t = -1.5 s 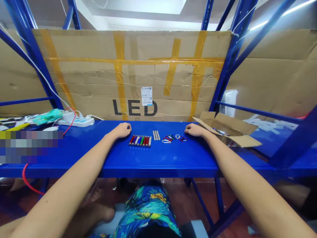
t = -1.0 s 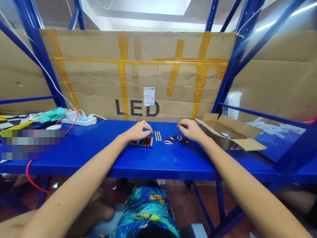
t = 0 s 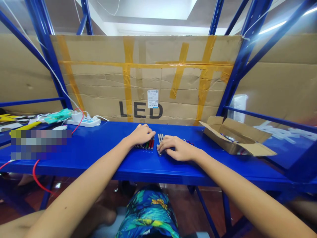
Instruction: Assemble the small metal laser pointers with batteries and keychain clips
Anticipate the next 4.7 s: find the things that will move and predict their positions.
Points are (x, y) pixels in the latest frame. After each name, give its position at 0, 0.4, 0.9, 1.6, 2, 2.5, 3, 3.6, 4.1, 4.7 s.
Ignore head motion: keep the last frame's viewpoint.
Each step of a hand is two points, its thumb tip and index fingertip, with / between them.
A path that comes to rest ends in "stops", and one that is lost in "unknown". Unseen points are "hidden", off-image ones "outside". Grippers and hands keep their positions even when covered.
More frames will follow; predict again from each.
silver laser pointer: (159, 149) (166, 139) (174, 127) (173, 126) (174, 125) (173, 125) (173, 126) (170, 129) (169, 129) (168, 132)
left hand: (155, 132)/(153, 139) (150, 124)/(147, 132) (158, 137)/(159, 140) (162, 144)/(163, 146) (156, 133)/(163, 134) (157, 135)/(163, 136) (151, 134)/(157, 134) (149, 132)/(150, 133) (167, 128)/(169, 129) (149, 127)/(153, 126)
right hand: (167, 150)/(160, 156) (157, 150)/(164, 148) (177, 131)/(171, 124) (174, 130)/(171, 127) (175, 130)/(171, 126) (175, 130)/(171, 127) (175, 130)/(172, 127) (170, 133)/(167, 132) (169, 133)/(168, 135) (170, 134)/(165, 134)

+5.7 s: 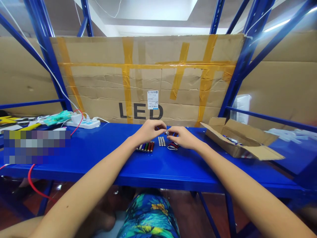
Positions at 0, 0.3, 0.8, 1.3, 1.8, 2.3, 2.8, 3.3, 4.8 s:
small silver end cap: (151, 139) (151, 139) (151, 139) (151, 139) (151, 139) (151, 139) (151, 138) (164, 130) (166, 134)
left hand: (166, 130)/(167, 130) (167, 133)/(169, 135) (155, 132)/(158, 133) (151, 129)/(150, 130) (166, 132)/(167, 133) (152, 132)/(153, 133) (149, 138)/(150, 139) (164, 132)/(164, 131) (167, 134)/(167, 136)

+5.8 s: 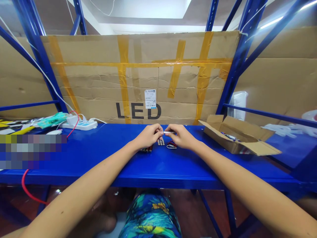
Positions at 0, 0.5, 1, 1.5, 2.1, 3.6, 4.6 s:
silver laser pointer: (167, 133) (167, 134) (146, 114) (146, 116) (161, 132) hidden (165, 127)
keychain clip: hidden hidden hidden (172, 145) (168, 132) (164, 134) (173, 128)
left hand: (163, 133)/(163, 134) (163, 134)/(163, 135) (141, 111)/(139, 112) (151, 115)/(149, 116) (167, 133)/(165, 136) (162, 136)/(162, 133) (161, 126)/(162, 129)
right hand: (166, 133)/(166, 135) (165, 134)/(164, 136) (170, 140)/(171, 141) (172, 151)/(172, 152) (167, 130)/(169, 132) (167, 135)/(164, 137) (168, 131)/(165, 126)

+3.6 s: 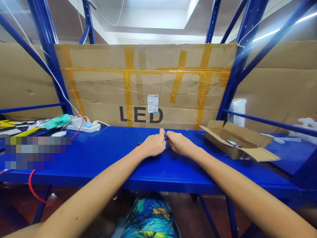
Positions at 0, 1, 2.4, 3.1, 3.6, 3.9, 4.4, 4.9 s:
silver laser pointer: hidden (167, 131) (174, 127) stops
keychain clip: (166, 138) (175, 133) hidden hidden hidden hidden hidden hidden
left hand: (164, 140)/(164, 137) (164, 130)/(164, 133) (143, 114)/(155, 118) (144, 114)/(157, 118) (145, 114)/(158, 118) stops
right hand: (169, 139)/(166, 141) (170, 135)/(167, 130) (177, 128)/(175, 132) (177, 128)/(174, 132) (177, 128)/(174, 132) (178, 128)/(174, 132) (176, 129)/(174, 132) (175, 129)/(173, 133)

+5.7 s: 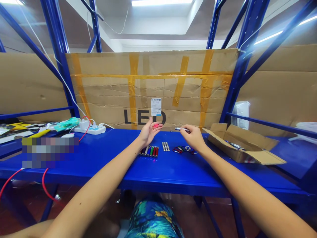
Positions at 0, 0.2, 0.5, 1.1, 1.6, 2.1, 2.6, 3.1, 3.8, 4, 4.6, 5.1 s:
silver laser pointer: (180, 129) (180, 129) (180, 128) (180, 129) (180, 129) (179, 130) (169, 135) (167, 134) (166, 139) stops
left hand: (151, 117)/(162, 122) (151, 117)/(162, 122) (151, 117)/(162, 123) (151, 117)/(162, 122) (151, 117)/(162, 122) (151, 116)/(162, 122) (168, 131)/(167, 128) (164, 135)/(166, 134) (160, 136)/(165, 139) (159, 139)/(167, 141) (162, 143)/(168, 145) (162, 144)/(167, 145)
right hand: (181, 130)/(180, 133) (181, 129)/(179, 132) (181, 129)/(180, 132) (181, 130)/(180, 133) (181, 130)/(179, 134) (180, 130)/(178, 134) (170, 135)/(166, 137) (169, 135)/(168, 136) (169, 139)/(168, 140) stops

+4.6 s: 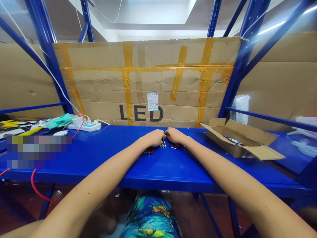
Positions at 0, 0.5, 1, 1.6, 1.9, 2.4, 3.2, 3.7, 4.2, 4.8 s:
red laser pointer: (153, 150) (153, 150) (153, 150) (153, 150) (153, 150) (153, 150) (153, 148) (160, 151) (161, 147) (161, 143)
left hand: (158, 139)/(165, 141) (158, 140)/(164, 141) (143, 136)/(150, 138) (145, 137)/(152, 138) (145, 137)/(152, 139) (147, 135)/(153, 136) (152, 142)/(154, 143) (155, 138)/(155, 139) (148, 138)/(149, 140) (150, 133)/(150, 133)
right hand: (167, 136)/(166, 138) (167, 136)/(166, 137) (167, 137)/(164, 137) (165, 137)/(162, 138) (165, 137)/(161, 138) (166, 132)/(162, 133) (156, 148)/(151, 152) (159, 156)/(160, 158) (167, 153)/(163, 149) (164, 145)/(161, 144)

